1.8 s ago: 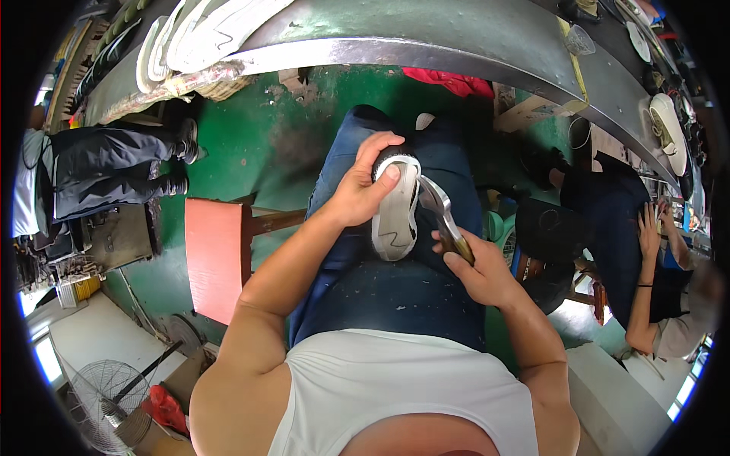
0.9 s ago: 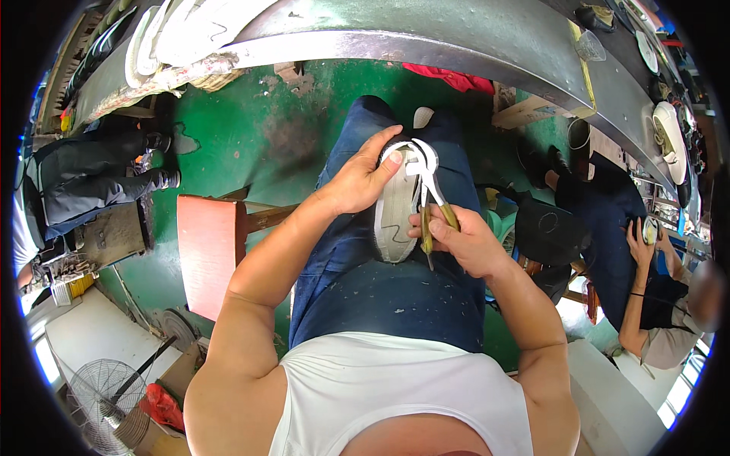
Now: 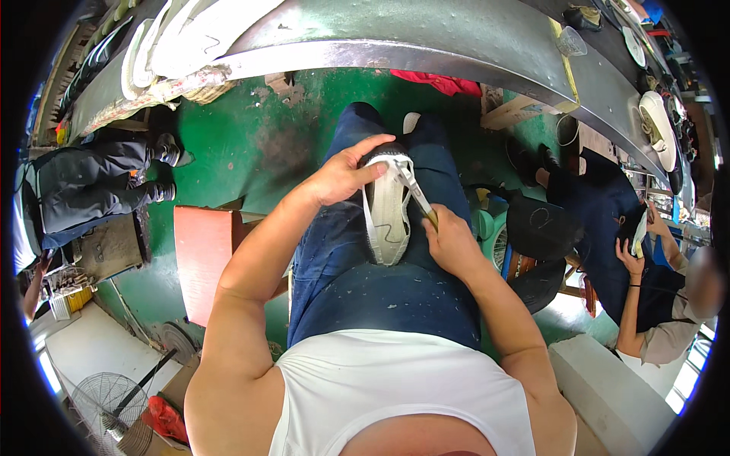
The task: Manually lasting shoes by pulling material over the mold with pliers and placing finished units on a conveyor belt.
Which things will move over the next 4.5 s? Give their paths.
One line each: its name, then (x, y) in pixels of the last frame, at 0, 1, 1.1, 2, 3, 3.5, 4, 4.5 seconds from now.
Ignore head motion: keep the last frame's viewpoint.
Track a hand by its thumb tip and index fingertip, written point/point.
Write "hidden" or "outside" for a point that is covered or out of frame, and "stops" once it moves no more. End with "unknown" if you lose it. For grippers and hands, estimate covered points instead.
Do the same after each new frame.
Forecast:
metal lasting pliers: (417, 194) (450, 190) (486, 201) (434, 224) (436, 205) (449, 203) (452, 205) (434, 189)
black loafer on a last with white underside: (387, 205) (395, 201) (397, 201) (408, 206) (412, 200) (415, 199) (414, 201) (415, 195)
left hand: (387, 167)/(396, 142) (405, 157)/(405, 137) (405, 159)/(404, 140) (392, 217)/(411, 182) (399, 193)/(400, 169) (412, 208)/(416, 169) (414, 221)/(416, 173) (402, 223)/(386, 185)
right hand: (424, 218)/(429, 205) (456, 202)/(439, 201) (484, 211)/(460, 204) (443, 250)/(445, 232) (446, 226)/(449, 208) (456, 229)/(462, 233) (463, 226)/(462, 233) (444, 210)/(447, 208)

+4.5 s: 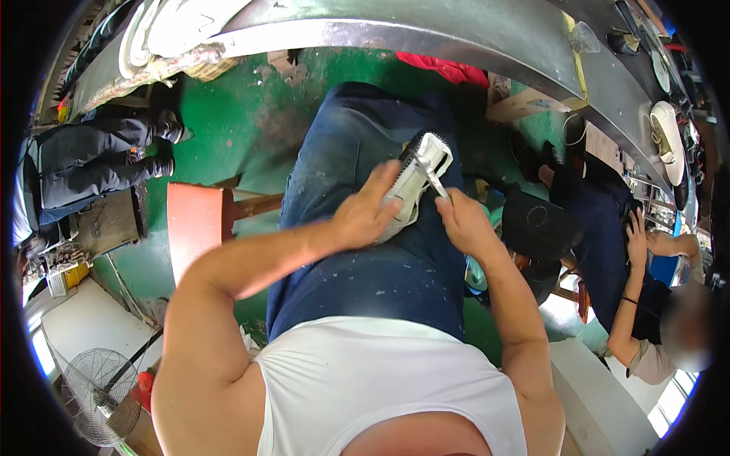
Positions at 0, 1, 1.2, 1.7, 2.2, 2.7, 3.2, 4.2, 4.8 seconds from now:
metal lasting pliers: (433, 180) (440, 224) (445, 221) (440, 215) (442, 217) (438, 228) (441, 207) (433, 184) (473, 208)
black loafer on a last with white underside: (413, 185) (413, 198) (414, 207) (413, 206) (423, 209) (418, 203) (417, 197) (419, 192) (400, 131)
left hand: (397, 212)/(385, 172) (397, 192)/(392, 185) (392, 189)/(383, 195) (386, 187)/(386, 184) (402, 197)/(400, 175) (409, 221)/(409, 169) (407, 209)/(399, 162) (412, 211)/(396, 164) (354, 166)/(372, 121)
right hand: (441, 203)/(445, 201) (450, 256)/(449, 242) (451, 252)/(452, 237) (463, 247)/(468, 238) (471, 248)/(475, 238) (450, 241)/(452, 225) (434, 228)/(437, 234) (438, 216)/(447, 218) (471, 223)/(461, 224)

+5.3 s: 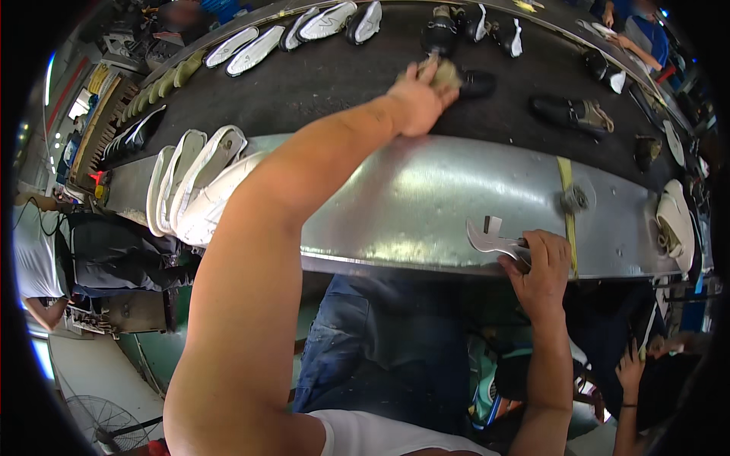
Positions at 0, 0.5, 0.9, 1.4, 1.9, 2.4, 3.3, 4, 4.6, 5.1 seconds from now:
metal lasting pliers: (497, 242) (503, 253) (506, 260) (490, 223) (462, 315) (429, 340) (412, 382) (414, 364) (416, 384) (403, 386)
black loafer on a last with white underside: (327, 22) (327, 22) (336, 23) (347, 99) (395, 170) (372, 330) (376, 372) (387, 370) (402, 364) (404, 365)
black loafer on a last with white underside: (299, 28) (299, 28) (305, 24) (308, 88) (308, 160) (310, 193) stops
left hand: (436, 108)/(452, 88) (319, 33)/(294, 31) (323, 32)/(296, 41) (322, 96)/(289, 105) (383, 210)/(372, 145) (400, 295)/(399, 254) (370, 348)/(376, 322) (389, 341)/(398, 322) (374, 373)/(387, 338) (373, 370)/(385, 352)
right hand: (503, 264)/(528, 238) (509, 263)/(531, 241) (511, 269)/(529, 243) (499, 241)/(519, 220) (453, 341)/(456, 329) (391, 376)/(421, 348) (407, 400)/(408, 391) (421, 393)/(428, 388) (422, 400)/(432, 395) (427, 403)/(428, 395)

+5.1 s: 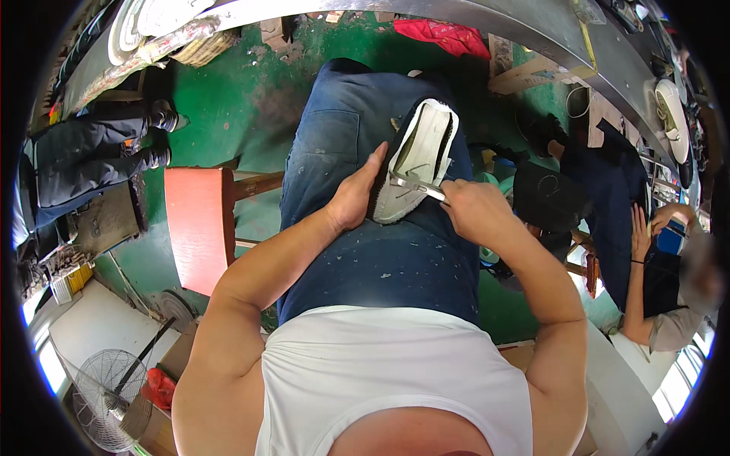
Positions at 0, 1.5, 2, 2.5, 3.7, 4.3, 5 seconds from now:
metal lasting pliers: (419, 186) (484, 177) (458, 186) (436, 169) (432, 152) (441, 117) (434, 158)
black loafer on a last with white underside: (415, 161) (415, 141) (427, 154) (419, 158) (420, 141) (419, 149) (419, 148)
left hand: (381, 163)/(390, 149) (374, 175)/(388, 109) (408, 169)/(404, 141) (394, 154)/(398, 141) (408, 148)/(414, 110) (415, 153)/(428, 123) (401, 187)/(390, 135)
right hand: (450, 207)/(450, 196) (468, 201)/(469, 189) (465, 218)/(464, 193) (457, 201)/(467, 192) (426, 171)/(425, 181) (451, 133)/(460, 150) (443, 185)/(449, 179)

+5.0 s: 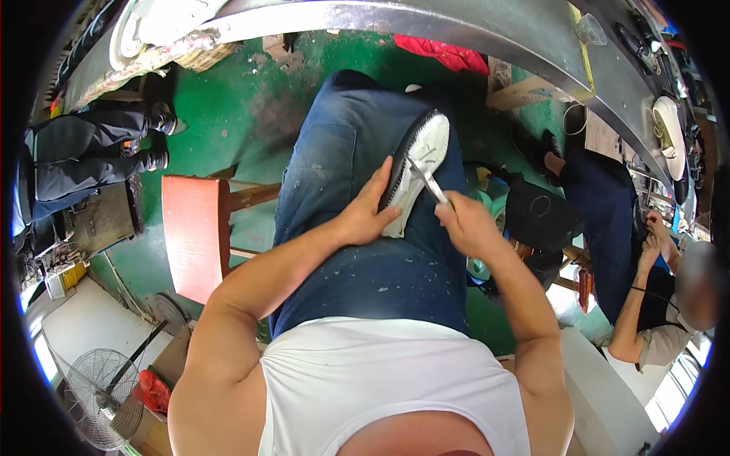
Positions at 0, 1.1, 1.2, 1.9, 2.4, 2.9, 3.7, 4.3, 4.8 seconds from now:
metal lasting pliers: (429, 182) (459, 180) (456, 179) (430, 206) (425, 190) (429, 181) (429, 189) (415, 204) (418, 205)
black loafer on a last with white underside: (415, 172) outside stops
black loafer on a last with white underside: hidden outside outside (382, 187) (385, 187) (391, 183) (398, 177) (409, 181) (414, 171)
left hand: (396, 209)/(387, 157) outside outside (387, 163)/(386, 120) (385, 149)/(388, 116) (391, 148)/(407, 122) (380, 178)/(398, 159) (379, 166)/(395, 164) (380, 157)/(388, 154)
right hand: (437, 209)/(443, 203) (467, 192)/(447, 203) (464, 191)/(445, 201) (427, 244)/(420, 227) (424, 220)/(416, 212) (437, 209)/(440, 198) (432, 214)/(439, 215) (437, 232)/(445, 220) (439, 232)/(442, 209)

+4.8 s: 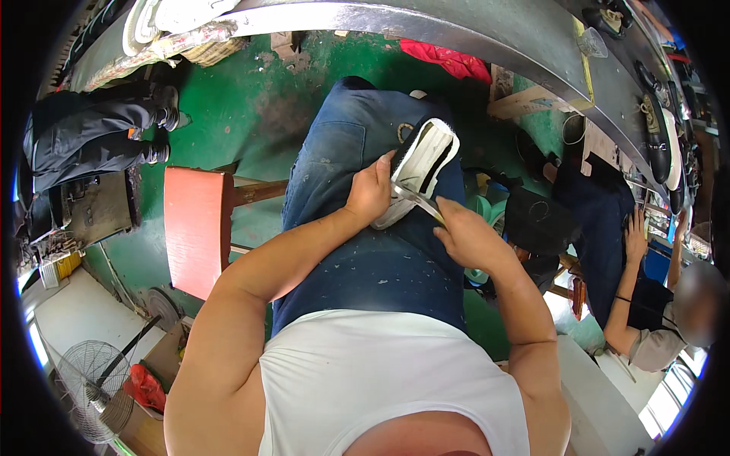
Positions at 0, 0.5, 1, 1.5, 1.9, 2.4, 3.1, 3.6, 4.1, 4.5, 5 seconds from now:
metal lasting pliers: (420, 203) (449, 178) (456, 165) (475, 182) (440, 206) (426, 202) (426, 184) (464, 166) (432, 194) (458, 191) (463, 185)
black loafer on a last with white underside: (415, 171) (414, 172) (414, 167) (404, 170) (415, 185) (410, 180) (414, 171) (418, 175) (413, 177) (438, 24) outside
left hand: (383, 155)/(391, 153) (404, 176)/(414, 146) (402, 213)/(388, 153) (446, 140)/(450, 92) (396, 181)/(391, 180) (399, 178)/(392, 154) (406, 178)/(402, 138) (412, 184)/(430, 154) (395, 215)/(390, 161) (411, 32)/(405, 8) outside
right hand: (440, 229)/(443, 208) (455, 204)/(457, 200) (454, 188)/(452, 184) (463, 200)/(461, 195) (451, 238)/(450, 223) (438, 224)/(442, 213) (418, 203)/(418, 211) (464, 184)/(457, 197) (442, 205)/(447, 206) (460, 202)/(445, 210) (466, 196)/(447, 207)

